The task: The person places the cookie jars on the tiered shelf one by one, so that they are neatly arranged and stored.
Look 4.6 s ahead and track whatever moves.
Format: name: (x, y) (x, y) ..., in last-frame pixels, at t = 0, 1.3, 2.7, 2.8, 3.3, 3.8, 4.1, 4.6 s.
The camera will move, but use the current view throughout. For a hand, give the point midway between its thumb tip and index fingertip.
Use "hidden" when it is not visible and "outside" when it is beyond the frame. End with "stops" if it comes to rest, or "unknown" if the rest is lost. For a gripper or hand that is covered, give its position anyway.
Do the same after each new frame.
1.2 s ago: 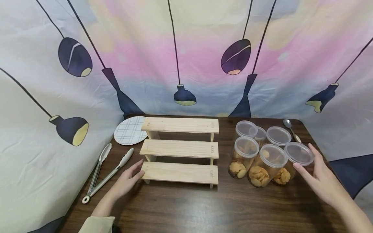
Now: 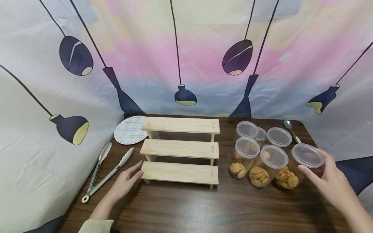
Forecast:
clear lidded cookie jar: (297, 167) (299, 185) (215, 169) (211, 166) (196, 152) (180, 130) (174, 118) (170, 107)
right hand: (305, 158) (305, 172) (213, 157) (209, 154) (191, 138) (176, 115) (168, 103) (164, 90)

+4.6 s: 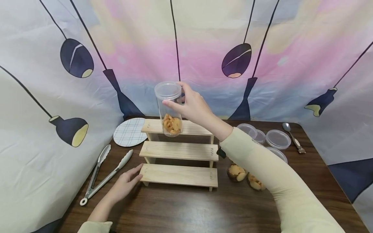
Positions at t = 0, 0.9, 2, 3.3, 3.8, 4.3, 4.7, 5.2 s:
clear lidded cookie jar: (170, 109) (163, 106) stops
right hand: (164, 92) (155, 89) (161, 89) (227, 150) (269, 148) (280, 156) (275, 158) (271, 159)

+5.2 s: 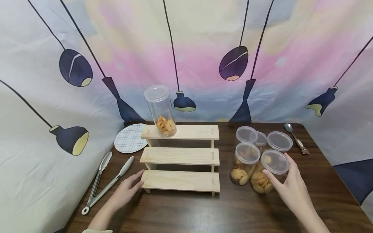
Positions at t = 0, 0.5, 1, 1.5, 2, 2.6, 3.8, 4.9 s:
clear lidded cookie jar: (268, 172) (270, 172) (278, 175) (280, 177) (269, 185) (255, 185) (232, 163) (206, 133)
right hand: (272, 161) (272, 164) (281, 165) (282, 166) (270, 173) (256, 173) (230, 151) (201, 120)

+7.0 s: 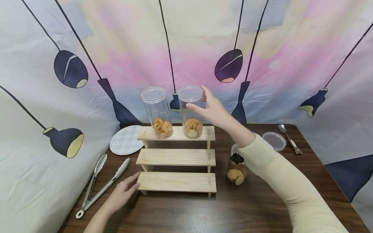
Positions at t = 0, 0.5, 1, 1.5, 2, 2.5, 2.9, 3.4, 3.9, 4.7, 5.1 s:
clear jar of mixed cookies: (274, 142) (274, 142) (274, 142) (274, 142) (274, 142) (274, 142) (266, 152) (267, 152) (269, 154) (275, 160) (276, 166)
right hand: (190, 93) (197, 96) (221, 105) (246, 118) (260, 131) (268, 138) (270, 141) (270, 142) (272, 144) (277, 149) (277, 153)

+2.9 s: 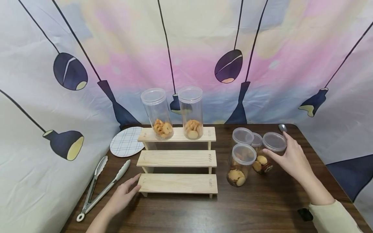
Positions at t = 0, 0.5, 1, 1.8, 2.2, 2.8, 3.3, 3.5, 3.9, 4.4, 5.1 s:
clear jar of mixed cookies: (268, 153) (268, 153) (270, 155) (276, 161) (277, 167) (268, 172) (248, 168) (240, 164) (221, 159) (199, 155) (175, 146)
right hand: (271, 141) (271, 143) (273, 145) (279, 150) (278, 154) (267, 156) (245, 156) (237, 152) (215, 147) (191, 143) (167, 133)

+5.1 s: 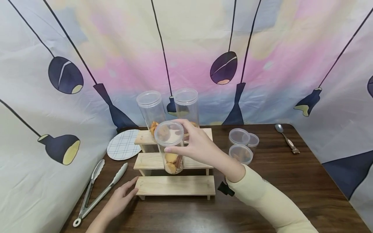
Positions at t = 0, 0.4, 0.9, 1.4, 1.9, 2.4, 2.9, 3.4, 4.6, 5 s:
clear jar of mixed cookies: (171, 148) (161, 145) (156, 144) (154, 144) stops
right hand: (163, 135) (154, 134) (147, 132) (145, 132) (145, 132) (155, 134) (181, 146) (206, 151) (237, 154) (237, 155)

